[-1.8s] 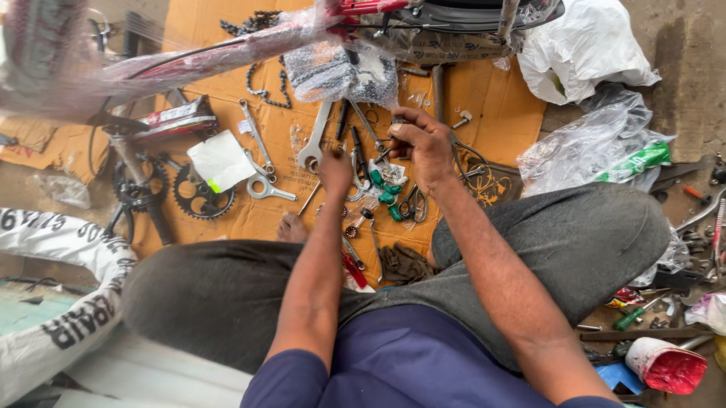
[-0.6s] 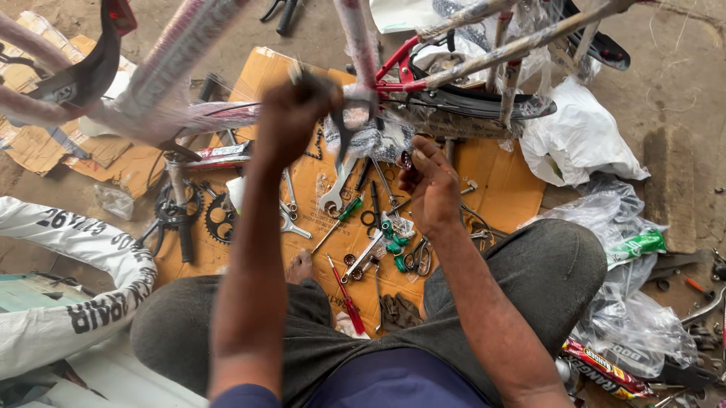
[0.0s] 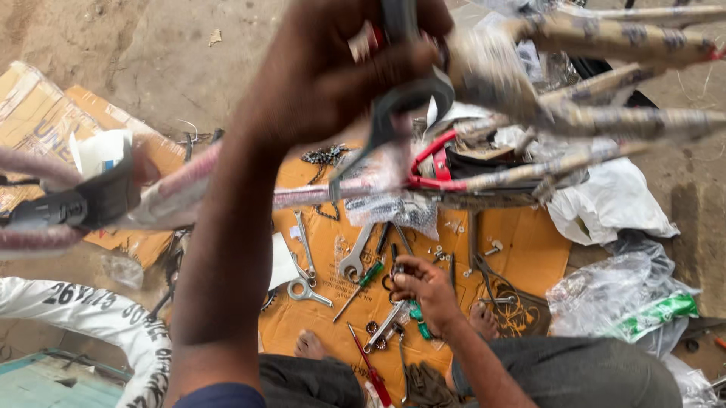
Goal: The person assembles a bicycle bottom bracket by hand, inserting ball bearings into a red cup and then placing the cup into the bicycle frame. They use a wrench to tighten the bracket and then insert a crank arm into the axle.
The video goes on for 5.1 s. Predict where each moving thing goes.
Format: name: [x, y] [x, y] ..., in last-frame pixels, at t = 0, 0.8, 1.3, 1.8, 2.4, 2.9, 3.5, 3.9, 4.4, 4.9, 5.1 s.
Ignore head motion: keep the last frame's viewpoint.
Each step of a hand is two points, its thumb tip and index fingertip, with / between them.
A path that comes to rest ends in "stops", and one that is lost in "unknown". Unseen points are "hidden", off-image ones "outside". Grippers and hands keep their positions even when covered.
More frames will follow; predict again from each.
dark metal bracket with bent silver tab: [399, 85] [352, 58] [337, 77] [302, 73] [302, 62] [311, 51] [306, 59] [309, 63] [310, 61] [308, 73] [293, 82]
small dark metal ring nut: [398, 270] [376, 127] hidden hidden hidden hidden hidden hidden hidden hidden hidden
left hand: [406, 65]/[409, 61] [367, 76]/[372, 59] [331, 102]/[352, 60] [261, 73]/[351, 83] [264, 59]/[370, 39] [275, 48]/[375, 40] [275, 55]/[377, 37] [277, 62]/[381, 40] [284, 61]/[384, 38] [288, 67]/[384, 41] [274, 70]/[382, 46]
right hand: [398, 277]/[398, 258] [359, 148]/[390, 120] [340, 133]/[362, 112] [321, 119]/[347, 91] [330, 114]/[365, 106] [343, 121]/[374, 106] [338, 120]/[350, 98] [341, 122]/[353, 107] [341, 116]/[363, 106] [352, 143]/[381, 129] [337, 139]/[360, 127]

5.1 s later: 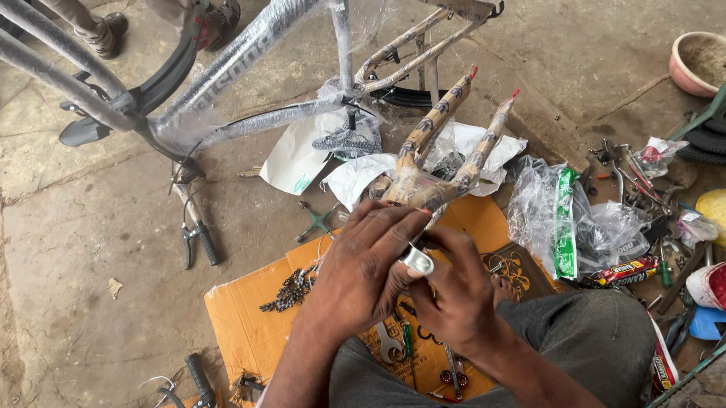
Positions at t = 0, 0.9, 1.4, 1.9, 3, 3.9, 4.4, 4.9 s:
dark metal bracket with bent silver tab: [416, 262] [415, 258] [411, 256] [413, 255] [413, 248] [444, 227] [434, 228] [441, 228]
large flat double-ended wrench: [383, 337] [383, 337] [383, 337] [383, 337] [383, 337] [384, 334] [401, 346] [485, 354]
left hand: [424, 265]/[423, 207] [424, 270]/[425, 208] [421, 261]/[421, 204] [423, 258]/[424, 204] [433, 257]/[427, 205] [461, 228]/[451, 195] [450, 235]/[444, 196] [454, 245]/[447, 219]
right hand: [415, 266]/[422, 248] [411, 268]/[425, 239] [406, 265]/[418, 241] [404, 269]/[419, 243] [416, 265]/[418, 248] [376, 353]/[387, 326] [414, 362]/[408, 349] [504, 354]/[486, 326]

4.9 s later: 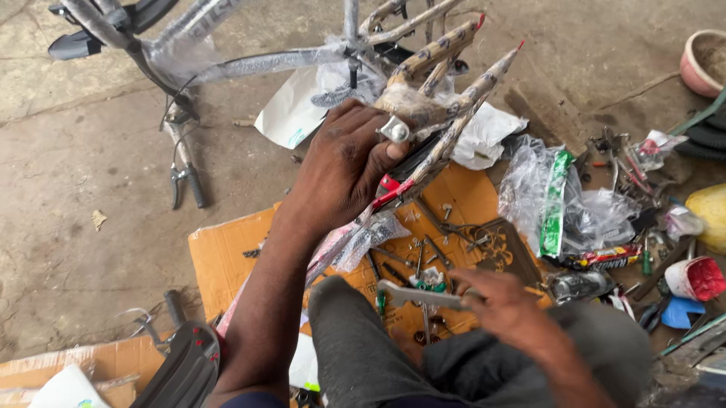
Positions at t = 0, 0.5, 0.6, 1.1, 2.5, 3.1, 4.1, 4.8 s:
dark metal bracket with bent silver tab: [396, 131] [387, 133] [386, 138] [392, 141] [406, 127] [415, 137] [414, 138] [414, 131]
large flat double-ended wrench: [445, 300] [456, 274] [429, 272] [394, 210] [376, 220] [345, 246] [381, 203] [416, 228]
right hand: [461, 299]/[448, 273] [486, 238]/[468, 231] [446, 242]/[430, 237] [405, 194]/[385, 196] [398, 202]/[377, 214] [378, 216]/[357, 223] [393, 192]/[377, 196] [419, 230]/[411, 231]

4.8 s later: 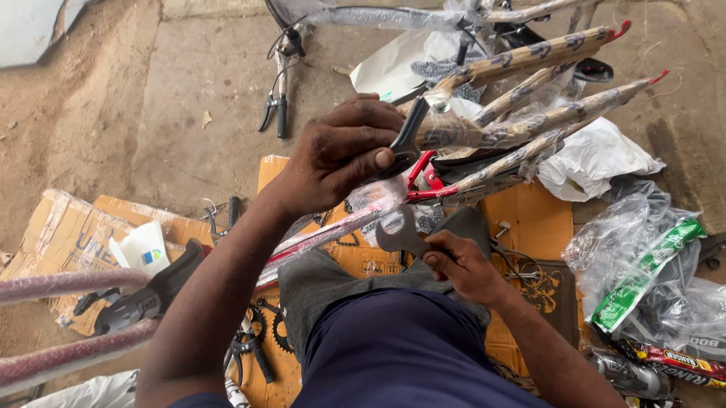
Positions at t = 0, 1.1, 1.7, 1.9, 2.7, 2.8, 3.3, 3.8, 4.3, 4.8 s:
dark metal bracket with bent silver tab: [403, 150] [393, 147] [397, 141] [395, 143] [379, 159] [382, 160] [402, 153] [413, 154] [409, 159] [408, 159]
large flat double-ended wrench: [437, 252] [535, 71] [392, 213] [362, 210] [574, 144] [538, 182] [348, 228] [333, 230] [331, 236] [351, 241]
left hand: [392, 159]/[407, 142] [382, 148]/[400, 137] [389, 154]/[402, 141] [386, 153]/[400, 141] [377, 166]/[396, 152] [379, 159]/[390, 158] [418, 157]/[391, 157] [423, 165]/[395, 162] [422, 171]/[397, 164] [415, 178]/[395, 165]
right hand: [427, 256]/[423, 252] [472, 142]/[497, 138] [398, 211]/[389, 213] [369, 211]/[354, 208] [507, 175]/[530, 165] [493, 199]/[497, 194] [368, 222]/[342, 230] [358, 221]/[326, 227] [360, 226]/[328, 237] [371, 229]/[341, 242]

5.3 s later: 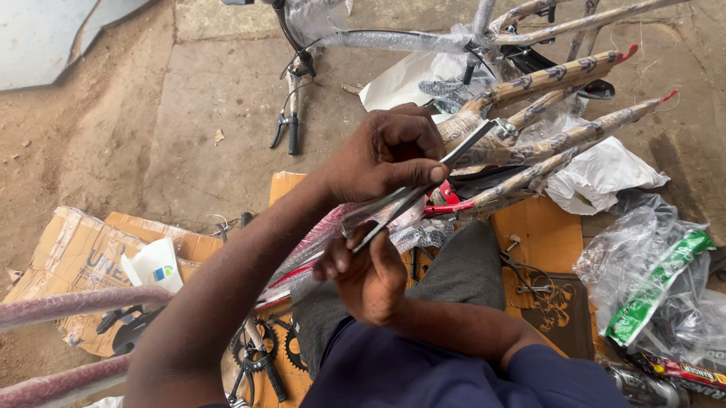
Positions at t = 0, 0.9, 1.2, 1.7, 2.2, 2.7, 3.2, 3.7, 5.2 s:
dark metal bracket with bent silver tab: [438, 165] [423, 167] [425, 168] [424, 177] [431, 169] [431, 171] [425, 172] [424, 176] [434, 174]
large flat double-ended wrench: [363, 240] [514, 200] [391, 225] [566, 133] [465, 221] [392, 228] [578, 96] [493, 193] [401, 224]
left hand: [444, 179]/[429, 171] [437, 166]/[427, 167] [437, 167]/[428, 161] [434, 163]/[428, 165] [443, 166]/[439, 167] [441, 168]/[438, 167] [435, 157]/[429, 166] [435, 167]/[429, 168] [444, 167]/[434, 169]
right hand: [388, 234]/[353, 248] [493, 211]/[483, 194] [397, 223]/[385, 227] [488, 168]/[525, 163] [441, 216]/[436, 220] [406, 225]/[387, 236] [510, 149]/[542, 147] [461, 204]/[467, 192] [402, 221]/[390, 218]

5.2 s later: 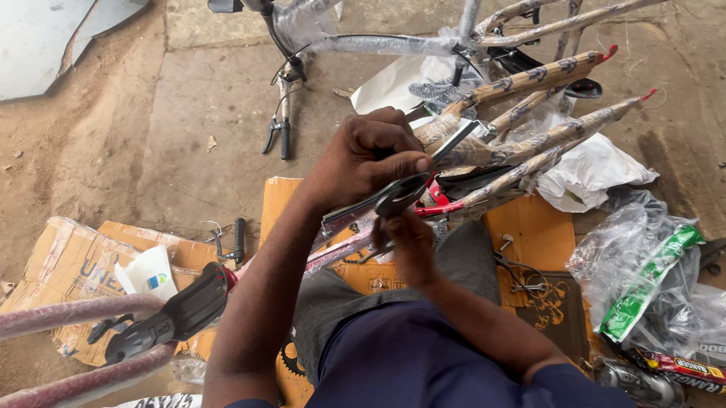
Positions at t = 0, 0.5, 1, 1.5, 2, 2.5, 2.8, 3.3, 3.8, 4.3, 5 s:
dark metal bracket with bent silver tab: [417, 172] [407, 173] [416, 173] [408, 174] [412, 174] [419, 179] [423, 181] [410, 183] [410, 185] [406, 181] [415, 185]
large flat double-ended wrench: [389, 222] [564, 108] [382, 225] [526, 175] [493, 196] [373, 229] [380, 225] [548, 110] [488, 202] [549, 132] [420, 267]
left hand: [426, 164]/[418, 167] [419, 158]/[416, 164] [424, 160]/[415, 164] [420, 161]/[411, 168] [424, 162]/[416, 166] [428, 168]/[416, 170] [431, 170]/[417, 173] [417, 164]/[411, 167] [424, 166]/[415, 169] [424, 167]/[410, 173] [396, 312]/[383, 283]
right hand: [391, 219]/[378, 216] [488, 165]/[519, 159] [388, 225]/[375, 229] [461, 190]/[476, 186] [463, 199]/[461, 197] [382, 226]/[363, 229] [393, 224]/[372, 229] [466, 178]/[496, 164] [449, 211]/[449, 197] [469, 176]/[498, 175] [415, 284]/[403, 279]

